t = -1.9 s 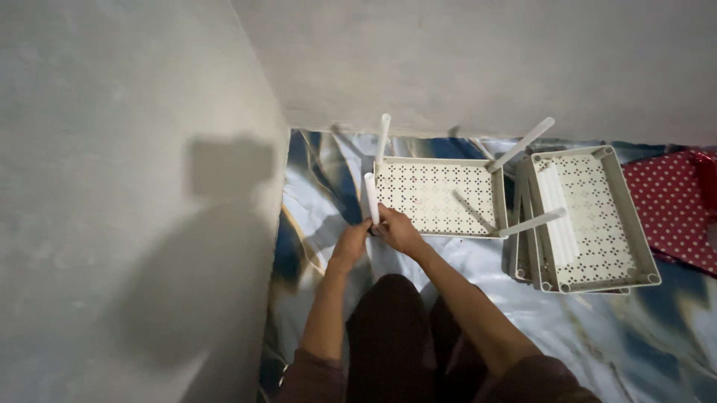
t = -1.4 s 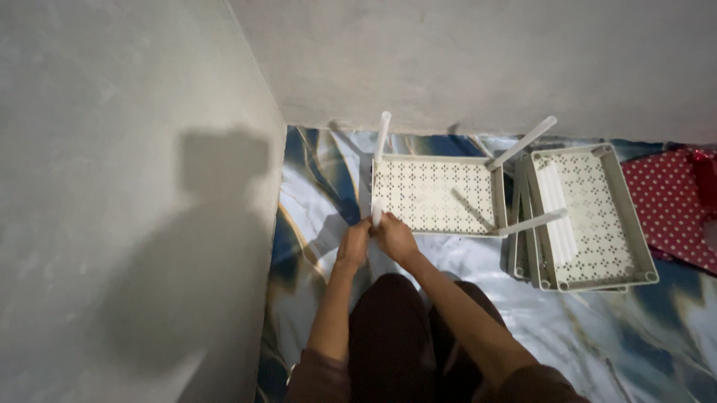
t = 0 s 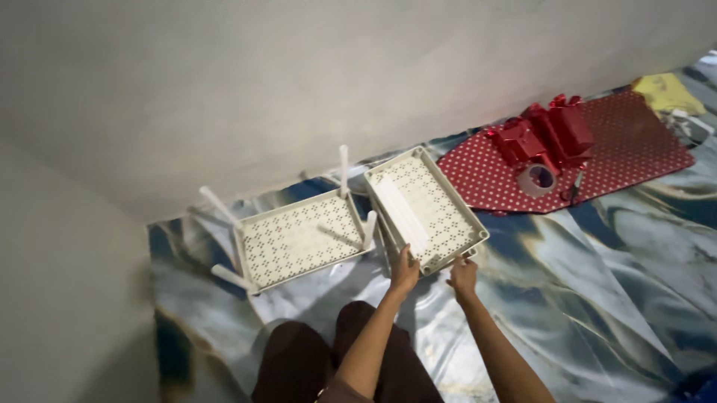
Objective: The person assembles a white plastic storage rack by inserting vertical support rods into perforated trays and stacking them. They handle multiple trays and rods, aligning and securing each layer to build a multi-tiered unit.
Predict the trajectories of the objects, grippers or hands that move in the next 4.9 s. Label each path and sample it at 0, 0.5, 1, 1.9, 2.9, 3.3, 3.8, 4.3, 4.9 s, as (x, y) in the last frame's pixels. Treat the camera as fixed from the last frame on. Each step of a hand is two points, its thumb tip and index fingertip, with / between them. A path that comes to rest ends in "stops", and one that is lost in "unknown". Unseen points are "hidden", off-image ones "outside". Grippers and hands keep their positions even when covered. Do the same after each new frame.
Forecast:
white perforated tray: (425, 209) (429, 206) (448, 201) (351, 171) (290, 210) (290, 209) (291, 210) (292, 214) (291, 221)
left hand: (419, 258)/(410, 244) (421, 263)/(418, 246) (437, 262)/(440, 244) (241, 200)/(253, 198) (207, 265)/(221, 264) (210, 265)/(221, 262) (211, 272)/(225, 272) (217, 277)/(228, 275) (290, 266)/(274, 243)
right hand: (458, 249)/(463, 254) (453, 248)/(450, 259) (477, 248)/(480, 257) (439, 164)/(441, 184) (368, 179)/(370, 172) (370, 178)/(371, 178) (376, 185)/(379, 194) (377, 189)/(382, 190) (398, 228)/(390, 217)

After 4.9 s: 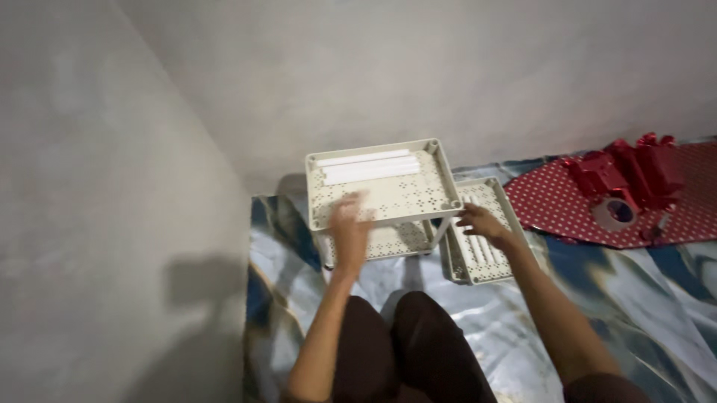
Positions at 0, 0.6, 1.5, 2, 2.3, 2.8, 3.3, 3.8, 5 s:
white perforated wheeled base tray: (390, 240) (390, 240) (390, 240) (349, 233) (333, 233) (339, 250) (344, 247) (347, 253) (393, 233)
white perforated tray: (381, 184) (380, 183) (383, 181) (371, 184) (356, 190) (344, 200) (345, 198) (354, 199) (359, 191)
white plastic support rod: (324, 245) (324, 245) (324, 245) (301, 223) (286, 217) (280, 220) (280, 218) hidden hidden
left hand: (373, 219)/(365, 198) (430, 218)/(458, 198) (434, 215)/(459, 205) (403, 237)/(430, 233) (372, 252)/(397, 250) (419, 214)/(425, 187) (410, 216)/(423, 190) (415, 231)/(431, 204) (340, 243)/(350, 248)
right hand: (461, 217)/(455, 209) (447, 217)/(449, 221) (446, 220)/(450, 220) (420, 251)/(420, 239) (397, 268)/(392, 259) (413, 215)/(415, 198) (418, 210)/(417, 201) (422, 223)/(424, 211) (399, 250)/(390, 240)

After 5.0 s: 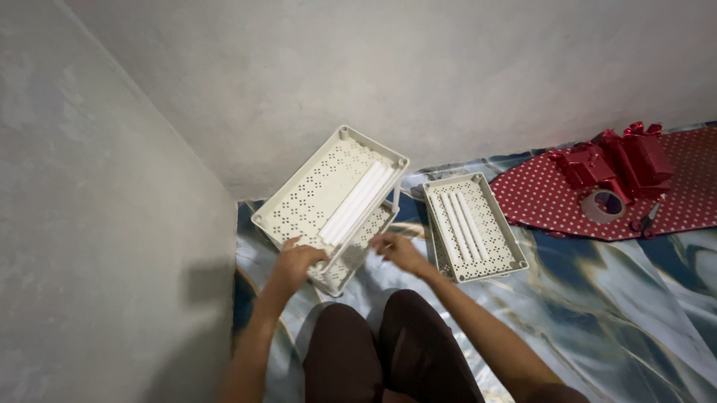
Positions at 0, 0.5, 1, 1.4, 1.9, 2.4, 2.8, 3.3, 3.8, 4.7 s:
white perforated wheeled base tray: (356, 249) (341, 233) (341, 233) (328, 239) (323, 234) (321, 237) (320, 241) (320, 241) (351, 233) (334, 255)
white perforated tray: (333, 197) (316, 197) (317, 196) (318, 194) (321, 183) (323, 182) (322, 184) (321, 184) (317, 187) (333, 200)
left hand: (315, 253)/(326, 257) (335, 212)/(348, 202) (381, 202)/(393, 176) (382, 205)/(397, 177) (380, 206)/(397, 185) (375, 212)/(397, 186) (376, 207)/(399, 189) (376, 210)/(397, 190) (354, 215)/(352, 198) (265, 232)/(261, 222)
right hand: (379, 254)/(369, 244) (392, 198)/(393, 185) (394, 195)/(395, 190) (395, 194)/(397, 190) (396, 200)/(398, 194) (397, 204)/(396, 201) (397, 209)/(394, 205) (404, 192)/(393, 200) (395, 174)/(400, 195) (419, 195)/(421, 226)

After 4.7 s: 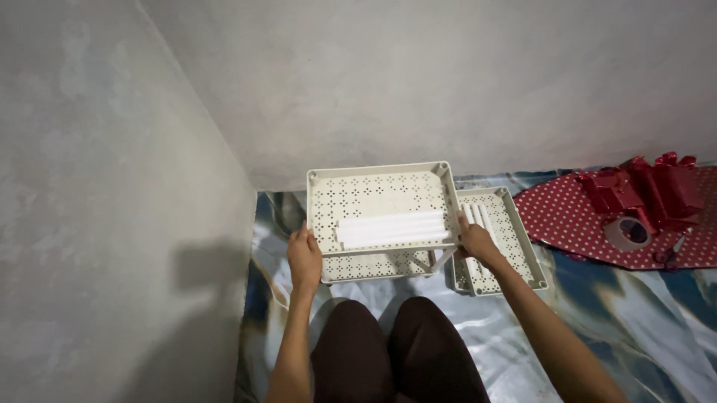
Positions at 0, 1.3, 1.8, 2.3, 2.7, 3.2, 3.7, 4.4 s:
white perforated wheeled base tray: (376, 263) (362, 257) stops
white perforated tray: (382, 208) (385, 226) (385, 226) (382, 225) (382, 223) (380, 224) (381, 224) (379, 211)
white plastic support rod: hidden (419, 169) (482, 132) (476, 135) (469, 125) (465, 126) (465, 140) (459, 129)
left hand: (310, 232)/(306, 221) (415, 193)/(392, 170) (436, 178)/(443, 165) (432, 177)/(441, 167) (428, 176)/(440, 168) (431, 174)/(440, 169) (430, 180)/(441, 169) (381, 234)/(388, 223)
right hand: (462, 213)/(459, 243) (453, 189)/(455, 174) (454, 166)/(458, 158) (448, 167)/(457, 155) (446, 167)/(454, 150) (445, 165)/(452, 148) (444, 172)/(449, 160) (443, 178)/(456, 163)

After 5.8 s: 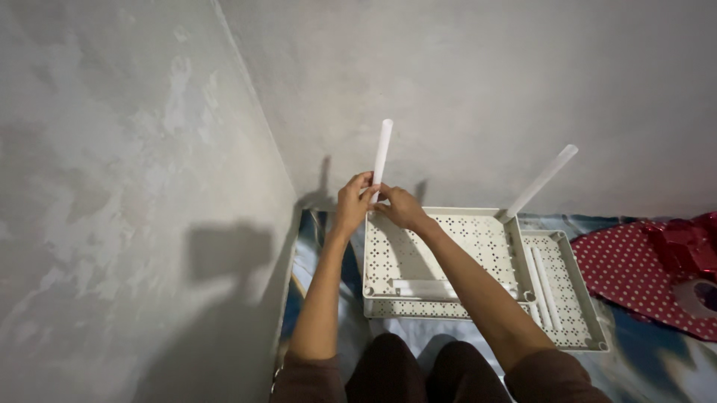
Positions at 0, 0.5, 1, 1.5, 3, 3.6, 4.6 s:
white plastic support rod: (381, 161) (377, 170) (374, 174) stops
white plastic support rod: hidden hidden hidden hidden (373, 234) (367, 243) (365, 257)
left hand: (377, 185)/(373, 173) (369, 191)/(370, 178) (367, 197)/(371, 184) (412, 285)/(416, 273) (365, 287)/(362, 276) (365, 288)/(360, 282) (412, 309)/(401, 288)
right hand: (371, 206)/(373, 191) (372, 207)/(372, 191) (374, 212)/(373, 200) (448, 290)/(443, 278) (367, 258)/(372, 237) (366, 270)/(367, 247) (428, 290)/(427, 281)

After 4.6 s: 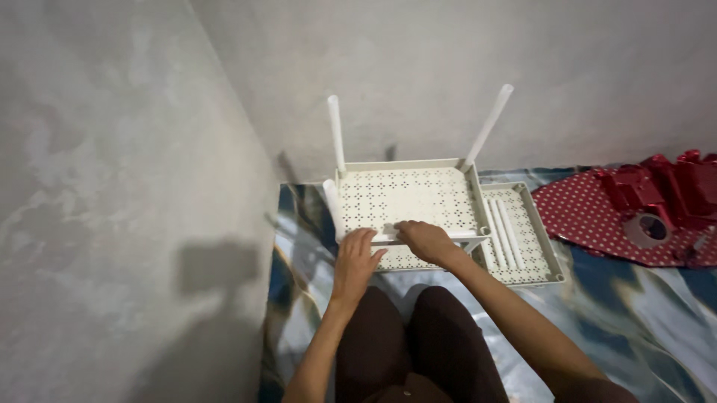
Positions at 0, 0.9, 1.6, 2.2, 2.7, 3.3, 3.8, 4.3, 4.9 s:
white perforated tray: (516, 235) (516, 235) (516, 235) (516, 235) (516, 235) (516, 235) (519, 232) (521, 233) (603, 229)
white plastic support rod: (423, 235) (456, 187) (514, 175) (535, 188) (522, 203) (509, 208) stops
left hand: (384, 252)/(372, 234) (458, 221)/(434, 192) (504, 214)/(511, 206) (506, 221)/(511, 217) (493, 228)/(499, 221) (500, 240)/(503, 228) (503, 288)/(506, 270) (498, 291)/(503, 274) (542, 290)/(555, 278)
right hand: (399, 235)/(399, 228) (457, 175)/(448, 172) (507, 221)/(507, 207) (512, 216)/(508, 207) (504, 221)/(505, 214) (547, 227)/(546, 219) (530, 269)/(522, 279) (514, 270)/(511, 276) (623, 283)/(637, 295)

